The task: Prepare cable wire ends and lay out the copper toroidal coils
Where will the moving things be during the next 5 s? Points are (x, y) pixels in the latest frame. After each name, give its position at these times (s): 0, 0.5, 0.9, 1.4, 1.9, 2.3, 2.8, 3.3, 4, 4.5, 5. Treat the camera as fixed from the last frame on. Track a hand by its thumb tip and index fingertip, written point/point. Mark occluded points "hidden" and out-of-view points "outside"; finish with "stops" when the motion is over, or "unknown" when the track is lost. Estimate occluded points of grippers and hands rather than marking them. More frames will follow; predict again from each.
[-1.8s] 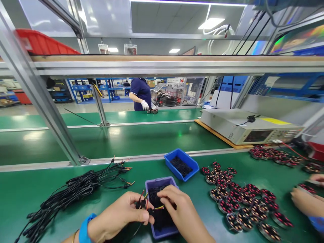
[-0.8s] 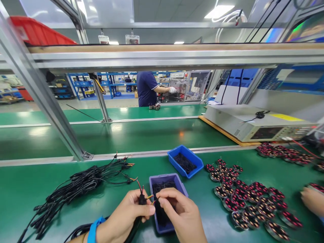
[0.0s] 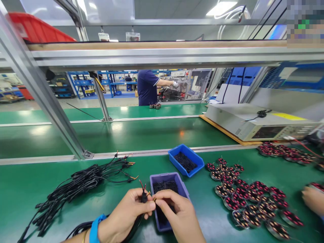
bunch of black cables with stripped wire ends: (144, 198) (145, 199) (145, 201) (146, 200) (146, 201) (148, 203) (148, 201) (147, 200) (152, 204) (146, 198) (149, 194)
left hand: (160, 202)/(151, 201) (159, 207)/(151, 205) (160, 206)/(151, 205) (161, 208)/(152, 204) (161, 210)/(153, 208) (163, 212)/(156, 209) (162, 209)/(155, 209) (161, 208)/(155, 208) (161, 218)/(152, 206) (157, 211)/(152, 200) (163, 195)/(157, 196)
right hand: (157, 195)/(153, 199) (164, 195)/(159, 185) (162, 196)/(156, 189) (168, 189)/(162, 183) (167, 188)/(161, 179) (168, 196)/(158, 188) (166, 197)/(155, 191) (163, 202)/(153, 198) (165, 207)/(160, 212) (163, 225)/(166, 235) (162, 194)/(162, 200)

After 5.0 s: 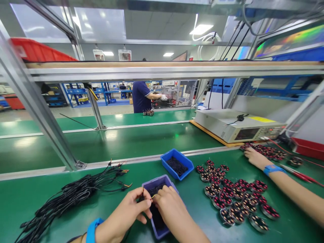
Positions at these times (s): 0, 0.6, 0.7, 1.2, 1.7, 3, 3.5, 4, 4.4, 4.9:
left hand: (155, 199)/(150, 201) (154, 196)/(149, 201) (154, 195)/(149, 202) (154, 196)/(149, 202) (154, 195)/(149, 203) (157, 201)/(151, 208) (156, 199)/(152, 204) (150, 205)/(150, 201) (153, 206)/(150, 202) (144, 187)/(150, 195)
right hand: (156, 200)/(155, 206) (160, 195)/(158, 201) (161, 192)/(159, 199) (161, 192)/(158, 198) (161, 191)/(157, 198) (160, 191)/(154, 194) (156, 196)/(151, 200) (158, 202)/(154, 206) (155, 205)/(152, 210) (167, 239)/(165, 241)

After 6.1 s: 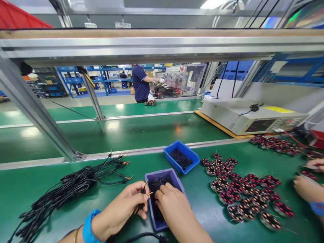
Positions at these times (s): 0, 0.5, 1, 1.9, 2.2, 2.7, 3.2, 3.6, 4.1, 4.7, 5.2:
bunch of black cables with stripped wire ends: (140, 204) (143, 194) (141, 195) (144, 196) (144, 196) (144, 196) (144, 197) (143, 195) (143, 198) (144, 201) (146, 219)
left hand: (153, 197)/(149, 196) (154, 193)/(150, 197) (154, 193)/(149, 197) (154, 196)/(151, 199) (155, 196)/(151, 200) (154, 195)/(152, 200) (155, 198)/(152, 202) (156, 197)/(150, 199) (149, 210)/(149, 198) (156, 205)/(153, 202) (152, 191)/(151, 197)
right hand: (160, 197)/(158, 201) (161, 190)/(153, 193) (161, 192)/(153, 197) (157, 190)/(154, 191) (157, 189)/(153, 190) (156, 190)/(152, 191) (156, 191)/(152, 192) (157, 192)/(151, 196) (159, 200)/(155, 204) (159, 220)/(156, 217) (160, 192)/(157, 198)

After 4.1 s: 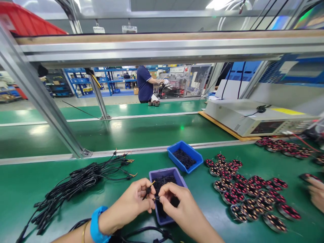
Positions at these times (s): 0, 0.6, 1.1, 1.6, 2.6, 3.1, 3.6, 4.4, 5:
bunch of black cables with stripped wire ends: (148, 193) (149, 195) (151, 213) (150, 208) (148, 216) (149, 218) (148, 220) (149, 218) (148, 217)
left hand: (154, 205)/(153, 193) (160, 200)/(157, 197) (157, 186)/(155, 193) (159, 188)/(154, 194) (163, 195)/(155, 201) (165, 198)/(156, 206) (165, 199)/(157, 206) (164, 200)/(158, 206) (164, 198)/(156, 203)
right hand: (163, 196)/(159, 199) (163, 214)/(161, 211) (163, 189)/(161, 195) (166, 182)/(165, 193) (165, 182)/(164, 192) (164, 187)/(161, 193) (164, 186)/(161, 191) (163, 187)/(159, 191) (165, 181)/(161, 186)

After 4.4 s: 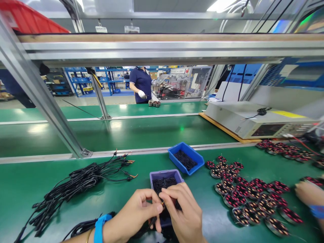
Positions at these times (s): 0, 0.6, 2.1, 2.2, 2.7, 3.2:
bunch of black cables with stripped wire ends: (151, 221) (149, 220) (160, 210) (160, 221) (117, 230) (101, 235)
left hand: (166, 203)/(159, 209) (166, 200)/(157, 205) (168, 211)/(157, 206) (167, 209)/(156, 205) outside outside/(144, 221)
right hand: (165, 190)/(161, 194) (167, 183)/(162, 188) (168, 205)/(164, 210) (166, 208)/(162, 213) outside (174, 241)/outside

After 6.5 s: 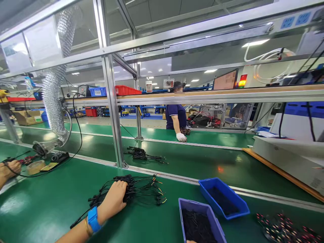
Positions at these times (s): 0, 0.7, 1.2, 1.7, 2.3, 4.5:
bundle of long black cables: (114, 194) (111, 198) (106, 206) (108, 218) (111, 221) (115, 213)
left hand: (120, 200)/(127, 186) (114, 206)/(127, 198) (110, 216)/(117, 221) (112, 230)/(115, 238) outside/(151, 215) unknown

